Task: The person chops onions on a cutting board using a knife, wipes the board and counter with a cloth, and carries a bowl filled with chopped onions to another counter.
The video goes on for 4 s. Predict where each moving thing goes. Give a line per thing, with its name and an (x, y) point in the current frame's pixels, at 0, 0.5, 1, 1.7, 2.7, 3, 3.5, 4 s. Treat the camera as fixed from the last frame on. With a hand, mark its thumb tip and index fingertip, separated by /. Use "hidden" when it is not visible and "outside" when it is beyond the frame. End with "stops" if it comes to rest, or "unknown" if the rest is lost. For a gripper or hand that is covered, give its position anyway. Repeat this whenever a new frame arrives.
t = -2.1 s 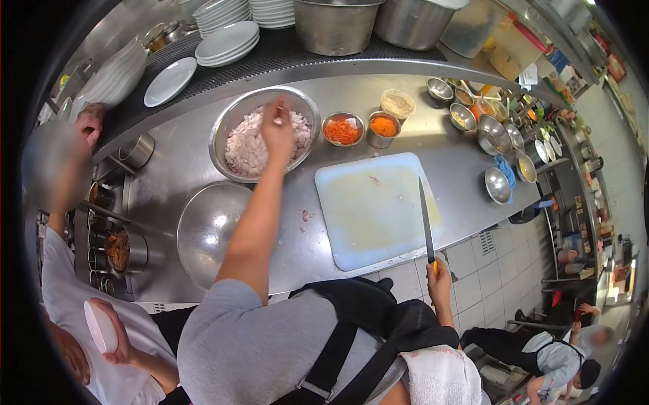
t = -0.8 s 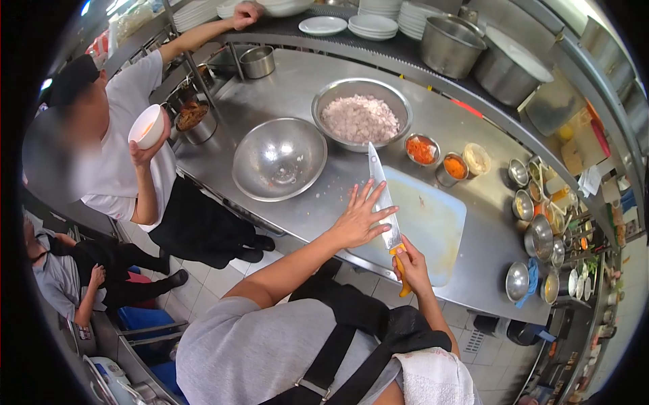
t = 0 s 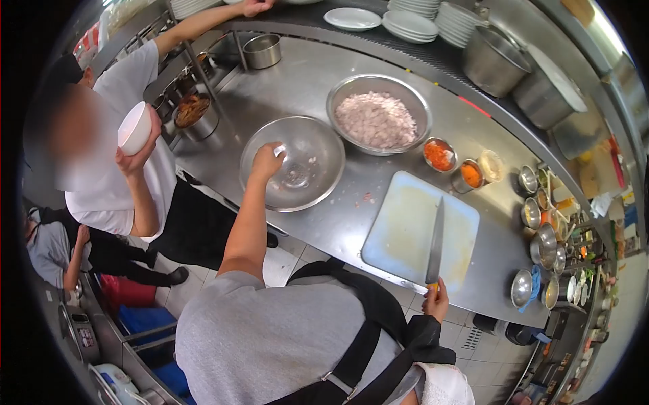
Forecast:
long knife with orange handle: (436, 253) (432, 235) (428, 231) (427, 230) (432, 243) (463, 258) (490, 281) (505, 286)
left hand: (283, 151)/(280, 141) (293, 169)/(297, 166) (315, 157)/(316, 156) (336, 119)/(337, 116) (390, 206)/(397, 202) (394, 220)/(401, 216) (446, 255)/(452, 252) (464, 270)/(472, 267)
right hand: (431, 285)/(437, 277) (426, 261)/(433, 253) (419, 265)/(427, 257) (418, 265)/(428, 255) (424, 280)/(434, 270) (446, 288)/(455, 281) (476, 311)/(485, 302) (488, 321)/(498, 315)

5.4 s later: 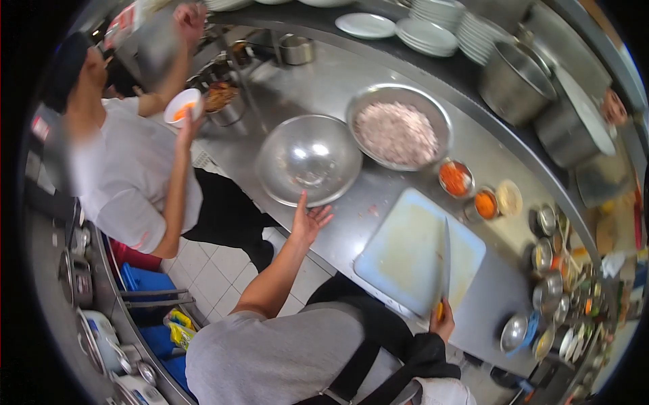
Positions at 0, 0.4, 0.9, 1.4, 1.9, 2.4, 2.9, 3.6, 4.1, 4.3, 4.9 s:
long knife with orange handle: (445, 273) (444, 268) (443, 260) (451, 262) (474, 277) (507, 373) outside (530, 387) (523, 373) (497, 369) (497, 335)
large empty steel bowl: (309, 161) (266, 148) (215, 161) (211, 178) hidden hidden hidden hidden hidden hidden hidden
blue cloth: (531, 329) (531, 329) (531, 329) (531, 329) (531, 329) (531, 329) (522, 340) (514, 392) (533, 353) (532, 304) (449, 237)
left hand: (307, 192)/(313, 195) (259, 186)/(264, 182) (206, 196)/(212, 192) (211, 202)/(220, 197) (264, 191)/(267, 195) (475, 315)/(484, 306) (524, 345)/(536, 338) (520, 395)/(522, 388) (536, 363)/(538, 348) (541, 321)/(540, 305) (463, 254)/(462, 234)
right hand: (433, 305)/(443, 294) (434, 304)/(444, 293) (438, 297)/(445, 286) (442, 299)/(454, 288) (456, 320)/(469, 309) (484, 393)/(496, 389) outside outside/(511, 404) (494, 398)/(506, 393) (473, 396)/(484, 391) (480, 357)/(487, 350)

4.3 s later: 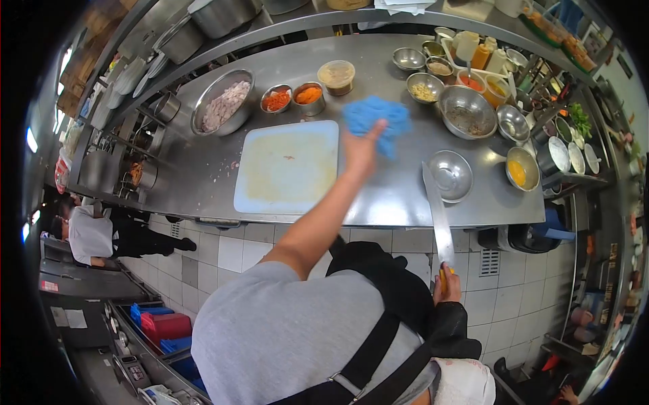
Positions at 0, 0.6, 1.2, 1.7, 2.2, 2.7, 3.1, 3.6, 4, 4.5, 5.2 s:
long knife with orange handle: (439, 223) (398, 185) (396, 215) (403, 227) (357, 188) (361, 192) stops
blue cloth: (376, 120) (266, 138) (369, 135) (362, 224) (283, 195) (224, 150) (260, 145) (252, 194) (226, 200) (246, 177) (211, 184)
left hand: (384, 122)/(370, 111) (268, 138)/(258, 126) (343, 135)/(353, 122) (349, 237)/(360, 228) (265, 200)/(273, 183) (206, 153)/(207, 139) (234, 151)/(239, 138) (223, 205)/(228, 192) (188, 200)/(194, 194) (212, 185)/(216, 174) (189, 193)/(192, 183)
right hand: (438, 275)/(444, 260) (392, 219)/(399, 207) (373, 256)/(386, 247) (383, 268)/(395, 260) (357, 207)/(361, 201) (330, 215)/(337, 208) (267, 268)/(273, 264) (250, 232)/(253, 222) (238, 236)/(235, 228) (239, 231)/(239, 223) (224, 245)/(221, 238)

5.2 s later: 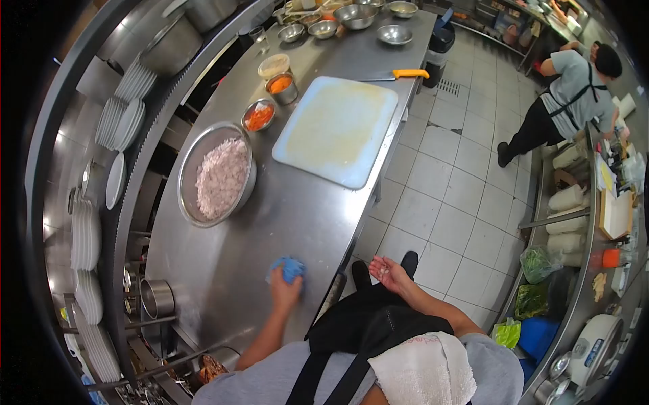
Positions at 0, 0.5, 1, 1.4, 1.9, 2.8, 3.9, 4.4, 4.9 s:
blue cloth: (288, 269) (401, 140) (370, 213) (319, 190) (338, 63) (366, 58) stops
left hand: (297, 274)/(285, 262) (414, 148)/(416, 125) (396, 207)/(391, 189) (347, 171)/(343, 148) (365, 38)/(356, 13) (460, 28)/(459, 24) outside outside (452, 22)/(447, 23)
right hand: (384, 253)/(373, 255) (443, 217)/(431, 218) (393, 211)/(382, 215) (430, 193)/(422, 196) (504, 218)/(499, 217) (533, 122)/(531, 118) (510, 56)/(507, 59) (461, 23)/(456, 25) (455, 41)/(452, 43)

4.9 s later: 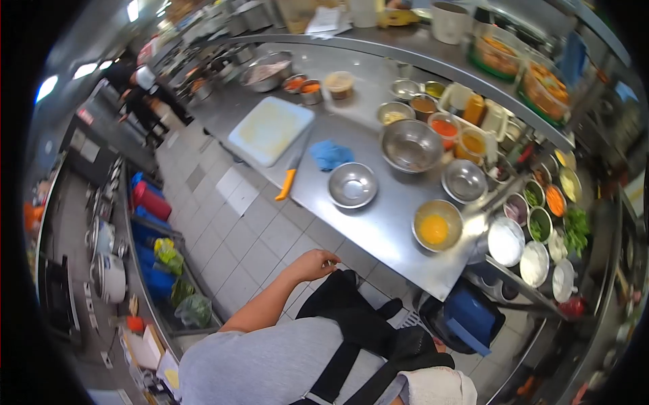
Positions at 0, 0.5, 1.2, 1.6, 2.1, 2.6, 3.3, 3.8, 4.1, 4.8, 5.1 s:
long knife with orange handle: (293, 167) (293, 167) (288, 157) (287, 149) (278, 160) (278, 160) (278, 160) (278, 160) (278, 160) hidden hidden
large steel bowl of chopped onions: (267, 72) (267, 72) (267, 72) (267, 72) (267, 72) (267, 72) (264, 69) (243, 81) (201, 105) (156, 144) (144, 149)
left hand: (333, 267)/(336, 260) (268, 279)/(269, 274) (230, 233)/(232, 232) (206, 230)/(206, 231) (198, 179)/(200, 178) (179, 214)/(181, 216) (170, 159)/(170, 161) (187, 129)/(189, 130) (180, 113)/(185, 114) (149, 156)/(149, 155) (136, 161)/(135, 162)
right hand: (428, 339)/(429, 335) (399, 280)/(400, 275) (282, 177)/(297, 166) (276, 161)/(295, 149) (255, 103)/(263, 100) (256, 83)/(264, 92) (261, 78)/(268, 83) (239, 96)/(244, 97) (200, 115)/(201, 116) (162, 139)/(166, 139) (156, 141)/(157, 142)

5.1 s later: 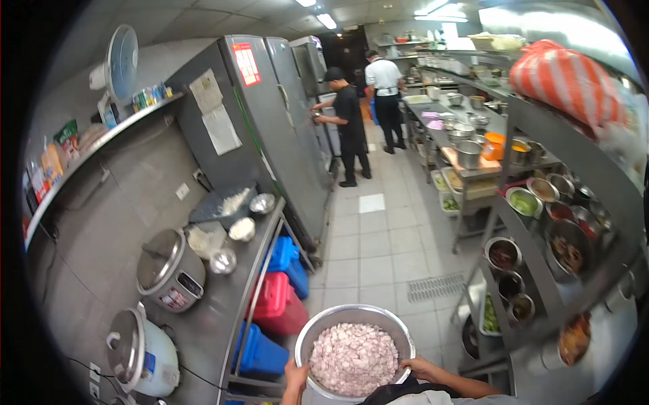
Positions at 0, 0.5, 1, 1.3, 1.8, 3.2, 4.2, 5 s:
large steel bowl of chopped onions: (355, 353) (318, 247) (338, 167) (367, 142) (386, 118) (421, 90) (423, 85) (423, 85)
left hand: (311, 362)/(306, 353) (282, 285)/(276, 290) (309, 187)/(309, 184) (342, 154)/(342, 152) (365, 130)/(364, 129) (408, 99)/(409, 99) (396, 113)/(394, 116) (400, 112)/(398, 117)
right hand: (399, 361)/(394, 348) (349, 240)/(346, 243) (365, 175)/(369, 180) (388, 152)/(391, 156) (402, 128)/(404, 132) (432, 101)/(433, 104) (419, 102)/(420, 108) (422, 99)/(423, 103)

